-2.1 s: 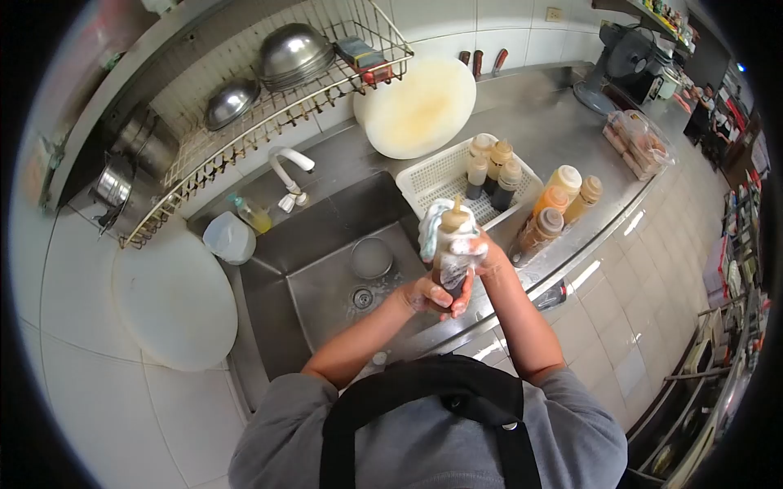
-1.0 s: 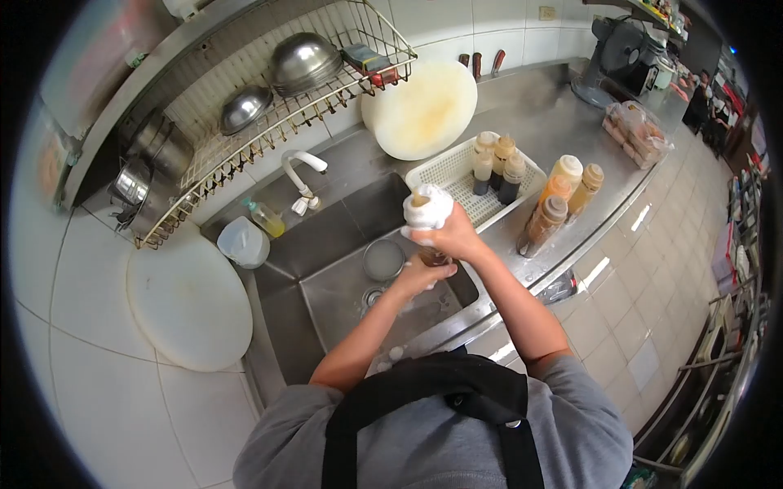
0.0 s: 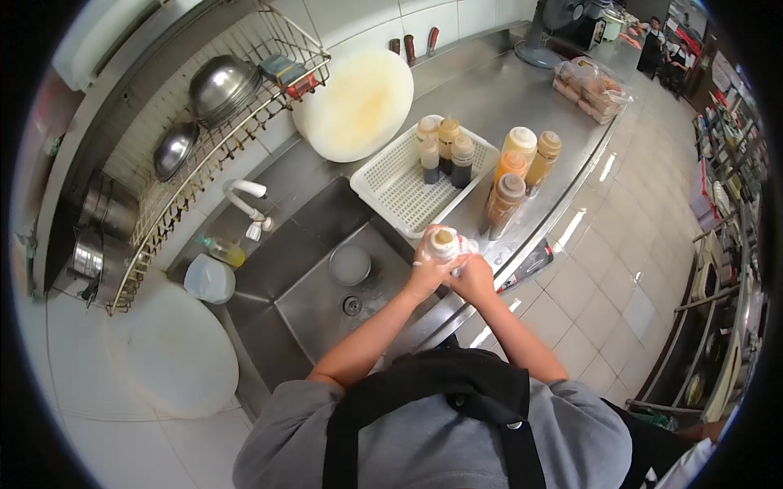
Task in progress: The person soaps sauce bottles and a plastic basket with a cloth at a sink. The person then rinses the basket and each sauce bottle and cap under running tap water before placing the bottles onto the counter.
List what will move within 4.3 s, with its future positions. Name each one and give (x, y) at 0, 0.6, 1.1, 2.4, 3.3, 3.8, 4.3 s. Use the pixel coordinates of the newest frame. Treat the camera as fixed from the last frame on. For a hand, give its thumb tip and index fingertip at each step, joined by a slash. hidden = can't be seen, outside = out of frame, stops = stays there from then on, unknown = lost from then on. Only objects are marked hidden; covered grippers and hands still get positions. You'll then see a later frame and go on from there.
small sauce bottle with yellow nozzle: (444, 248) (493, 228) (495, 216) stops
slim squeeze bottle of dark sauce: (429, 161) (429, 161) (399, 172) (399, 239) (522, 233) (515, 220) (515, 220)
labelled squeeze bottle of black sauce: (461, 163) (461, 163) (461, 163) (461, 163) (461, 155) (441, 157) (391, 209)
soapy blue-green scrubbing cloth: (460, 253) (500, 239) (496, 241) (398, 220) (533, 243) (499, 240) (413, 186)
left hand: (465, 255)/(453, 231) (444, 171)/(422, 162) (420, 195)/(402, 181) (423, 282)/(417, 273) (467, 169)/(449, 157) (456, 156)/(437, 146) (383, 232)/(372, 204)
right hand: (443, 277)/(450, 256) (477, 239)/(493, 229) (473, 255)/(490, 235) (377, 242)/(381, 214) (503, 241)/(527, 228) (482, 249)/(493, 229) (364, 213)/(393, 169)

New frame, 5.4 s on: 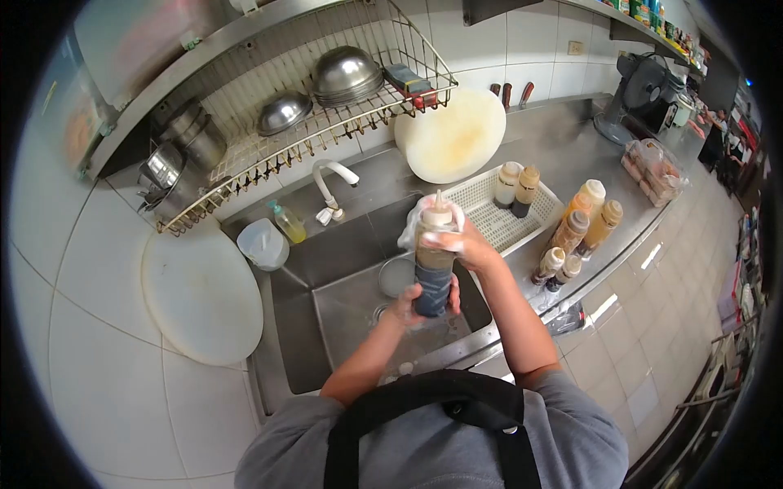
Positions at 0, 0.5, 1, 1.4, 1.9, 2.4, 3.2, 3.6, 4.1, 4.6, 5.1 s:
labelled squeeze bottle of black sauce: (434, 260) (430, 226) (446, 249) (523, 268) (549, 276) stops
wide translucent sauce bottle: (507, 185) (507, 185) (507, 185) (507, 185) (506, 183) (491, 190) (439, 238) (455, 220) (466, 264) (432, 218) (517, 260)
soapy blue-green scrubbing cloth: (431, 220) (455, 229) (467, 271) (514, 310) (517, 312) (507, 274) (462, 209) (480, 219) (478, 236) (467, 248) (503, 314)
left hand: (410, 293)/(450, 284) (436, 249)/(431, 220) (458, 232)/(447, 213) (537, 279)/(528, 253) (512, 194)/(499, 175) (502, 179)/(484, 164) (431, 206)/(430, 197) (443, 233)/(429, 210) (453, 296)/(499, 293) (450, 207)/(431, 195) (529, 273)/(511, 237)
right hand: (426, 239)/(423, 208) (422, 248)/(441, 217) (446, 285)/(446, 245) (522, 289)/(510, 291) (532, 302)/(519, 296) (508, 267)/(504, 257) (467, 197)/(461, 199) (451, 231)/(471, 197) (485, 241)/(459, 210) (448, 251)/(460, 227) (514, 297)/(495, 292)

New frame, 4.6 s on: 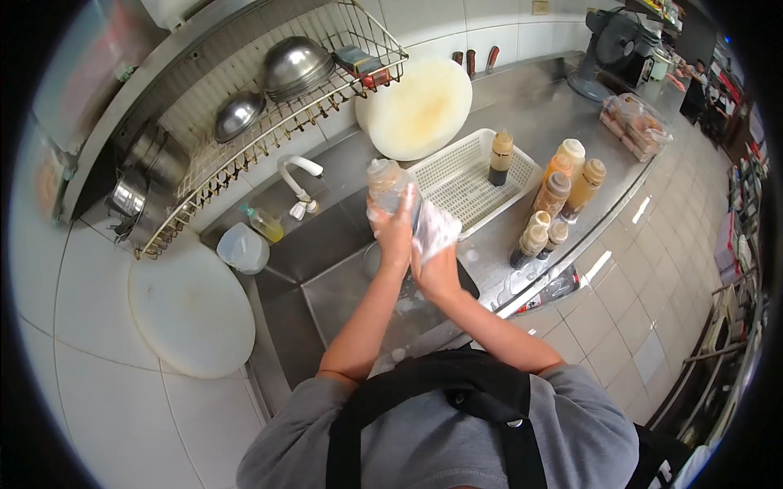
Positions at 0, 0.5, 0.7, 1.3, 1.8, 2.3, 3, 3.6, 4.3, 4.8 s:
wide translucent sauce bottle: (396, 202) (497, 231) (513, 229) stops
amber squeeze bottle of dark sauce: (500, 159) (500, 159) (500, 159) (500, 156) (453, 178) (396, 241) (390, 239) (368, 195) (452, 233) (509, 253)
soapy blue-green scrubbing cloth: (436, 229) (490, 289) (497, 292) (485, 289) (474, 173) (410, 207) (397, 216) (407, 234) (475, 257) (520, 278)
left hand: (412, 188)/(392, 177) (510, 245)/(487, 210) (514, 244)/(503, 211) (514, 167)/(496, 151) (437, 181)/(449, 182) (421, 275)/(406, 247) (390, 260)/(423, 256) (374, 198)/(378, 169) (471, 237)/(460, 198) (435, 214)/(408, 203)
right hand: (416, 235)/(425, 208) (499, 270)/(478, 267) (512, 276)/(492, 273) (487, 275)/(481, 272) (444, 178)/(481, 149) (395, 223)/(393, 183) (379, 216)/(372, 196) (384, 252)/(389, 224) (446, 278)/(461, 239) (492, 269)/(521, 262)

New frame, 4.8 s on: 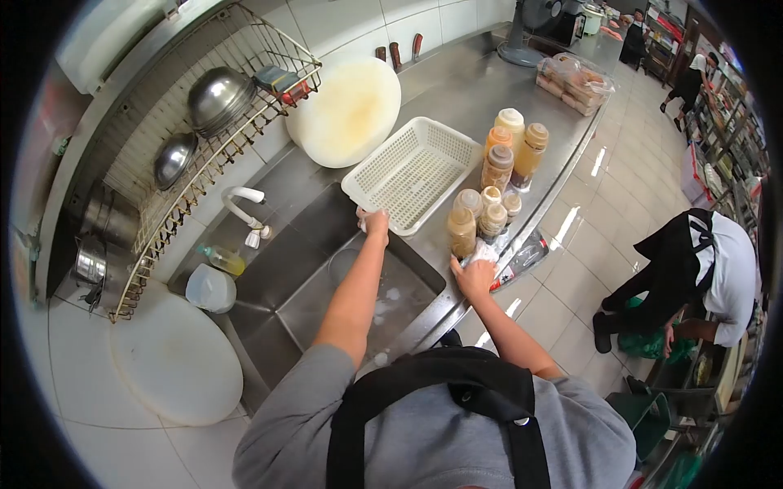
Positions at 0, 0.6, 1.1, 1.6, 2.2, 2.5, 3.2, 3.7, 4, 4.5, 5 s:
white perforated plastic basket: (411, 175) (365, 220) (332, 259) (307, 277) (292, 275) (276, 284) (266, 294) (323, 283) (296, 304) (300, 306) (293, 307)
soapy blue-green scrubbing cloth: (482, 258) (480, 266) (307, 293) (270, 282) (294, 248) (322, 248) (338, 286) (237, 292) (279, 216) (295, 226) (323, 202)
left hand: (384, 213)/(356, 208) (331, 264)/(337, 253) (315, 325)/(313, 310) (308, 353)/(289, 328) (293, 348)/(261, 318) (281, 351)/(228, 312) (262, 345)/(235, 321) (297, 342)/(269, 310) (284, 364)/(254, 327) (285, 366)/(250, 317) (274, 364)/(232, 323)
right hand: (451, 255)/(479, 242) (459, 269)/(485, 254) (308, 293)/(306, 276) (272, 288)/(255, 275) (297, 257)/(283, 244) (322, 265)/(307, 254) (342, 310)/(325, 294) (256, 304)/(233, 300) (275, 233)/(259, 230) (297, 239)/(282, 226) (319, 220)/(311, 199)

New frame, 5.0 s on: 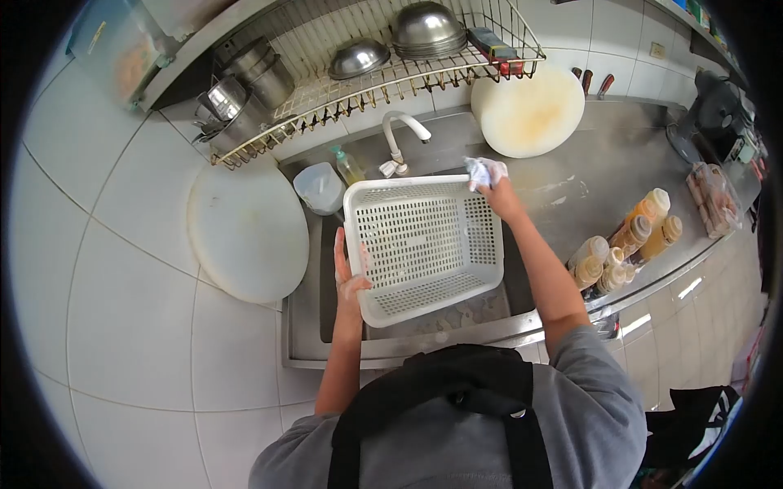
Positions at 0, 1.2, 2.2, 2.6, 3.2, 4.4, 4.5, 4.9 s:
white perforated plastic basket: (423, 247) (414, 225) (388, 230) (387, 240) (361, 236) (369, 264) (372, 261) (405, 223)
soapy blue-green scrubbing cloth: (485, 174) (422, 204) (447, 246) (385, 210) (370, 233) (318, 184) stops
left hand: (367, 287)/(345, 227) (359, 226)/(358, 225) (340, 236)/(353, 227) (358, 234)/(366, 225) (302, 252)/(324, 240) (347, 262)/(355, 263) (354, 256)/(359, 256) (406, 210)/(404, 207)
right hand: (473, 187)/(475, 165) (413, 215)/(421, 193) (440, 250)/(448, 226) (374, 230)/(364, 208) (365, 238)/(351, 218) (379, 177)/(383, 177) (380, 178)/(382, 177) (429, 166)/(426, 167)

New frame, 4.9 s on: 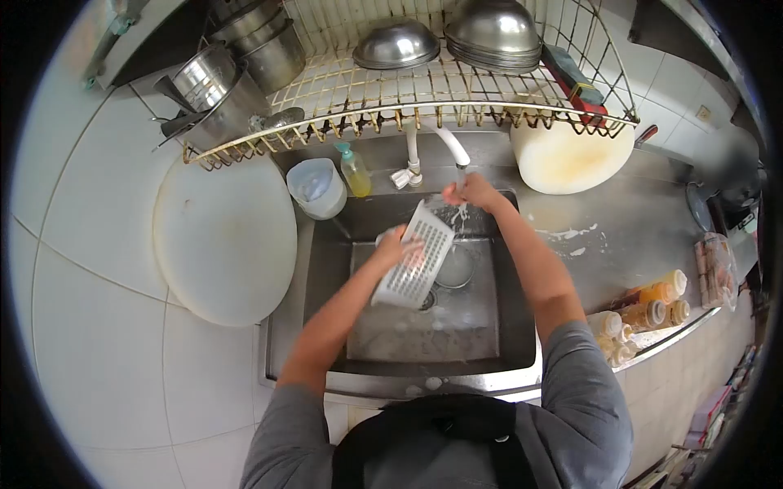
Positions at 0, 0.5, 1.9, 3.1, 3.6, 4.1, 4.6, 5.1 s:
white perforated plastic basket: (415, 257) (452, 225) (438, 232) (451, 222) (456, 218) (454, 220) (458, 246) (437, 266)
white swivel faucet: (434, 128) (434, 128) (413, 135) (425, 130) stops
left hand: (420, 242)/(416, 236) (457, 192)/(452, 178) (428, 182)/(429, 175) (454, 182)/(449, 188) (461, 190)/(447, 195) (459, 182)/(449, 189) (401, 254)/(402, 266) (398, 303)/(401, 288)
right hand: (453, 192)/(449, 191) (450, 188)/(443, 191) (413, 182)/(422, 183) (462, 185)/(457, 183) (471, 192)/(468, 188) (471, 188)/(462, 186) (443, 249)/(438, 248) (436, 232)/(427, 238)

